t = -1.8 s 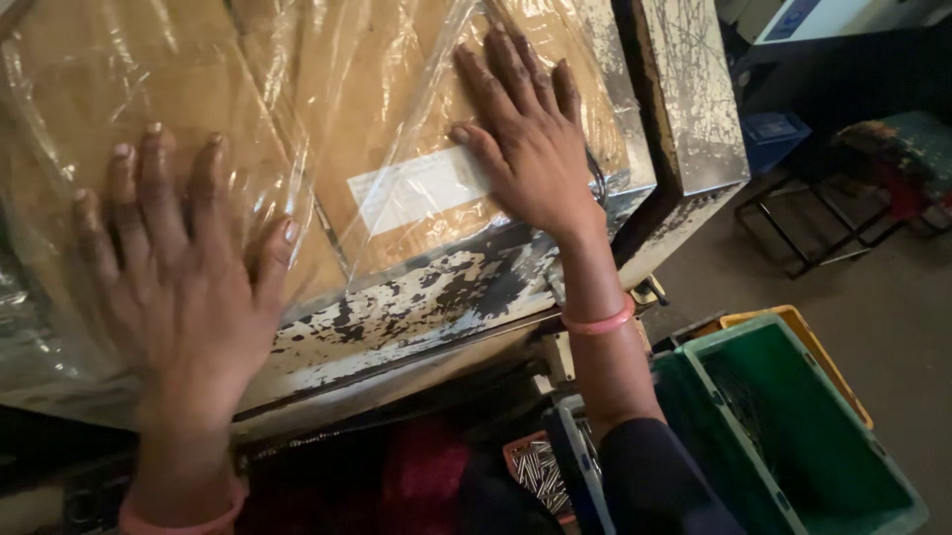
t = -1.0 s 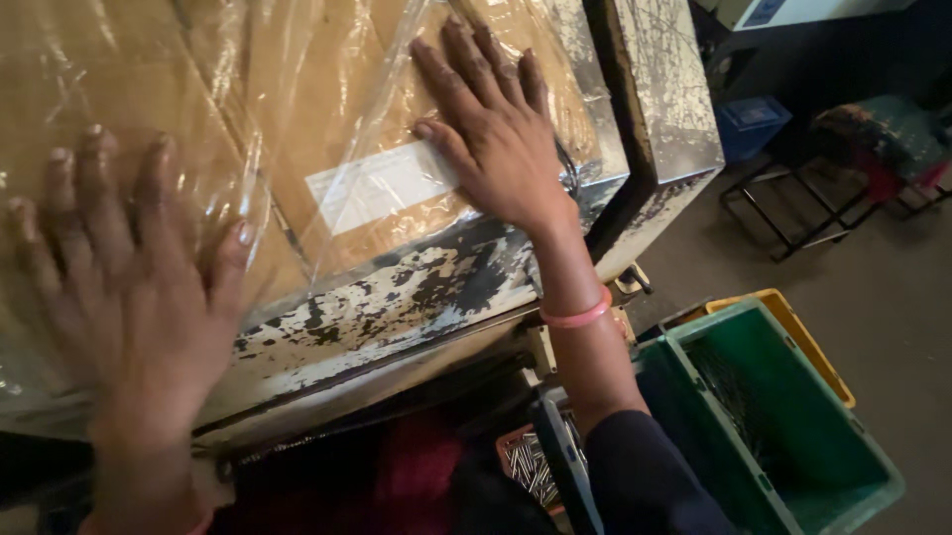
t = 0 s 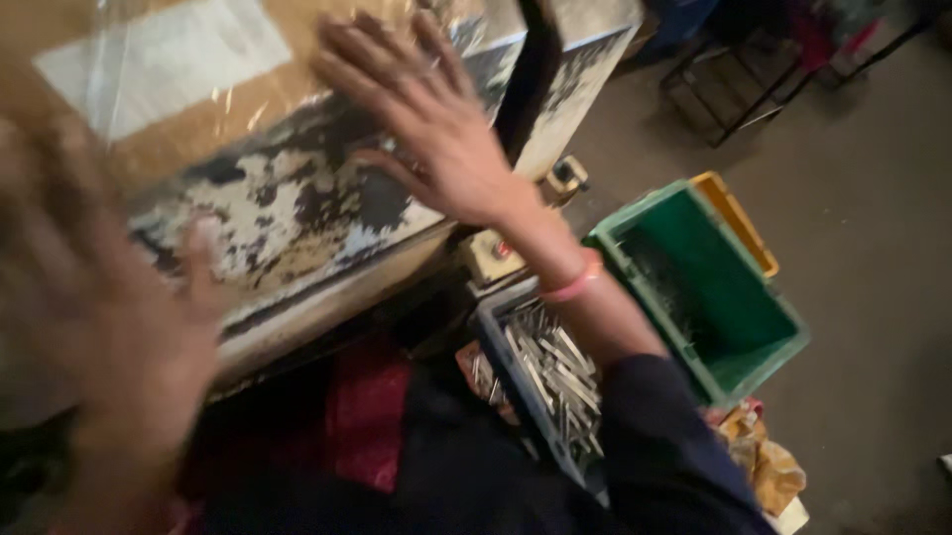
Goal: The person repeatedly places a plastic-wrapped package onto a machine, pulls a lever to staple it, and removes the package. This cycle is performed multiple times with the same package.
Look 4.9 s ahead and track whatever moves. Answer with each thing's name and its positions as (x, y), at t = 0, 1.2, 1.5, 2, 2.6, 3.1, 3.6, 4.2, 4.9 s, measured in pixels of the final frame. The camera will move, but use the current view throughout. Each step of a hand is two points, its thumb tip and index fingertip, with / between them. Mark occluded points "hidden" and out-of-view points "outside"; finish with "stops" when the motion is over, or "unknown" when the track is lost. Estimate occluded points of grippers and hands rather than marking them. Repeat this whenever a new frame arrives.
sliding machine door covered with plastic-wrapped cardboard: (164, 89) (178, 204) (163, 203) outside outside outside outside outside outside
thin steel pin: hidden hidden (545, 288) (512, 253) (168, 77) (120, 24) outside hidden hidden
left hand: (189, 206)/(38, 127) (527, 155)/(516, 174) (517, 152)/(498, 183) (304, 259)/(317, 270) (162, 345)/(177, 373) (194, 342)/(205, 359) (204, 354)/(215, 369) (146, 409)/(139, 408) (66, 490)/(54, 506)
right hand: (341, 147)/(320, 46) (532, 306)/(533, 298) (548, 281)/(536, 274) (508, 262)/(502, 261) (141, 60)/(134, 46) outside outside outside outside

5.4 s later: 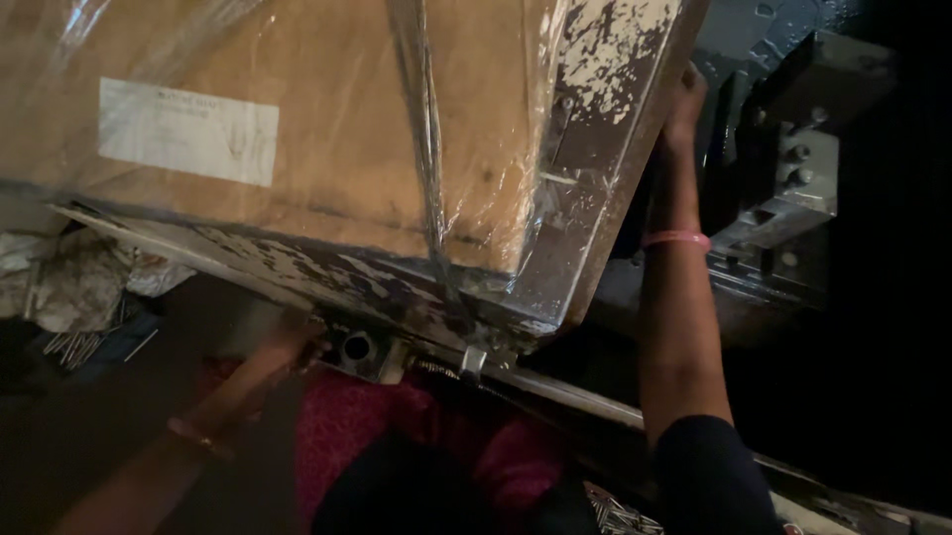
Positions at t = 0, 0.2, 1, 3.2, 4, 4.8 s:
sliding machine door covered with plastic-wrapped cardboard: (253, 111) (253, 111) (231, 110) (752, 214) stops
left hand: (335, 307)/(340, 319) (342, 322)/(330, 312) (498, 364)/(488, 340) (568, 216)/(554, 82) (591, 220)/(563, 91) (591, 219)/(571, 91)
right hand: (664, 20)/(649, 22) (660, 30)/(646, 30) (645, 182)/(657, 177) unknown

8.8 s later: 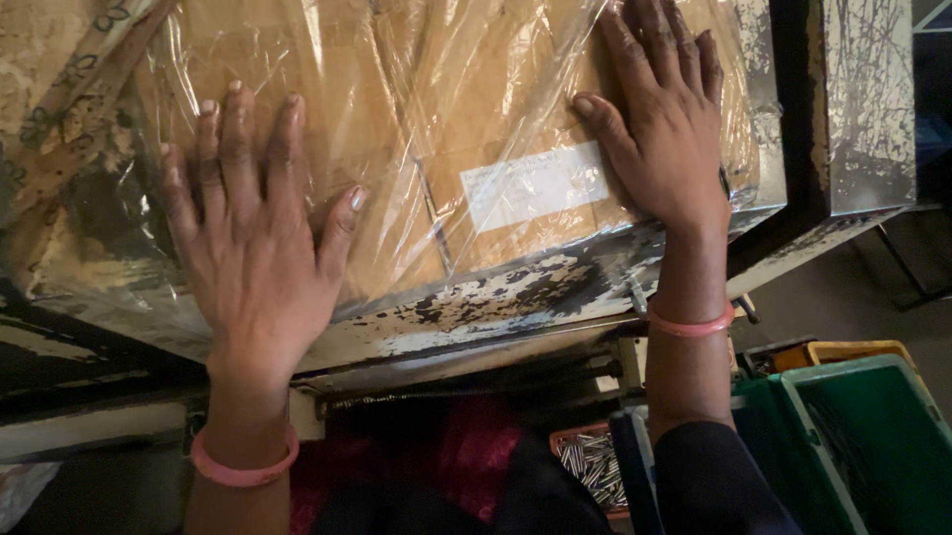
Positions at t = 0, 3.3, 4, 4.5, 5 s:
sliding machine door covered with plastic-wrapped cardboard: (424, 134) (501, 308) (437, 291) (383, 267) (87, 244)
thin steel pin: hidden hidden (704, 441) (694, 370) (506, 254)
left hand: (351, 186)/(283, 106) (709, 310)/(705, 320) (721, 298)/(721, 291) (635, 295)/(634, 298) (370, 335)/(378, 348)
right hand: (579, 97)/(611, 8) (724, 480)/(730, 462) (694, 440)/(691, 427) (703, 378)/(706, 379) (527, 247)/(517, 244)

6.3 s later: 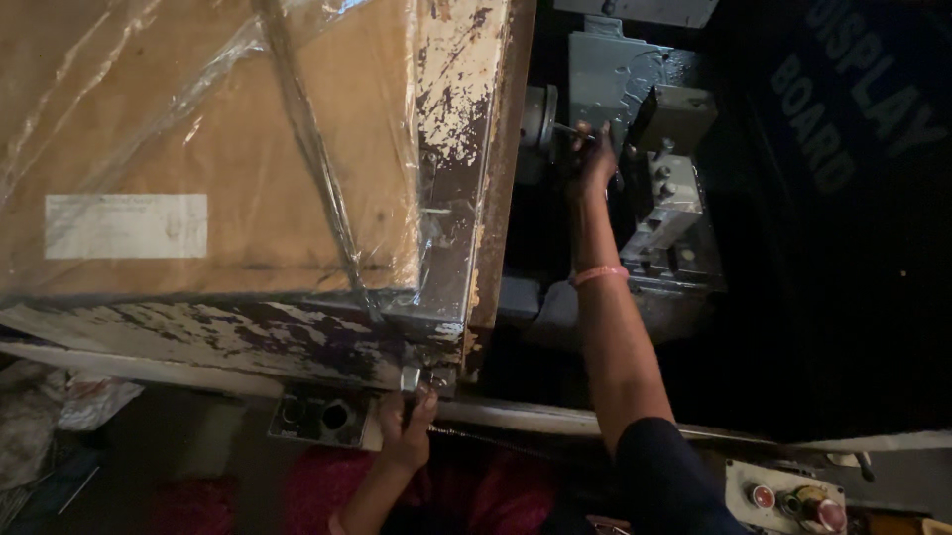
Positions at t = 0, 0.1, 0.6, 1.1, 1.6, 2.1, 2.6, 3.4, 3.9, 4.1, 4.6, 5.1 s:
sliding machine door covered with plastic-wrapped cardboard: (193, 171) (195, 170) (229, 240) (229, 240) (229, 240) (229, 240) (177, 196) (413, 316) (549, 342) (579, 333) (637, 240) (637, 240)
thin steel pin: (565, 129) (565, 129) hidden hidden hidden hidden hidden hidden (777, 475) hidden hidden hidden
left hand: (433, 392)/(431, 402) (431, 396)/(430, 400) (310, 408)/(303, 394) (310, 416)/(309, 414) (298, 407)/(303, 423) (307, 411)/(288, 409) (415, 403)/(408, 375) (429, 420)/(371, 372) (666, 487)/(616, 415) (764, 510)/(732, 429) (777, 425)/(789, 354) (581, 235)/(551, 158)
right hand: (619, 92)/(579, 98) (603, 82)/(578, 91) (561, 97)/(549, 103) unknown

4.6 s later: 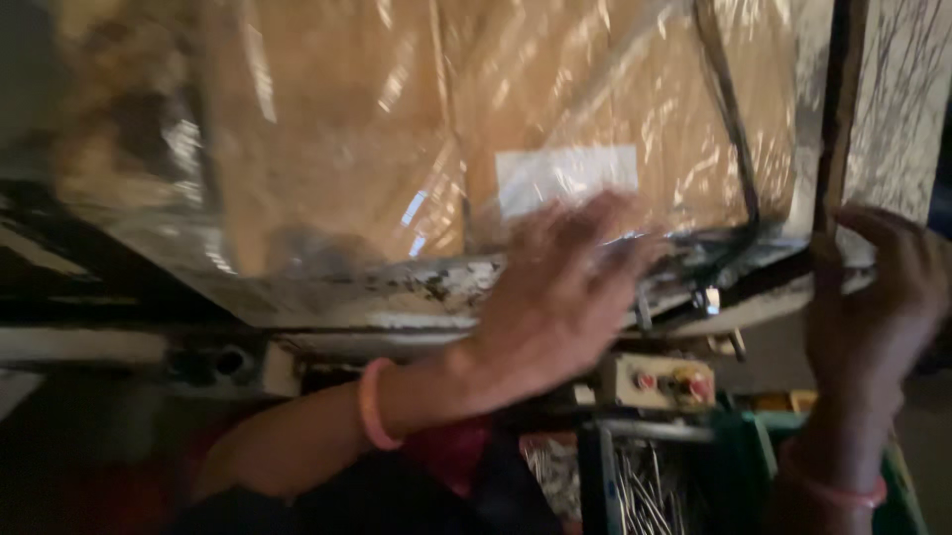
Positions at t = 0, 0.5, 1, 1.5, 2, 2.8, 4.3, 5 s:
left hand: (637, 296)/(640, 222) (436, 122)/(391, 33) (439, 131)/(395, 39) stops
right hand: (826, 262)/(841, 243) (659, 90)/(688, 26) (671, 91)/(698, 19) (679, 88)/(707, 15) (677, 86)/(707, 9) (672, 90)/(703, 13) stops

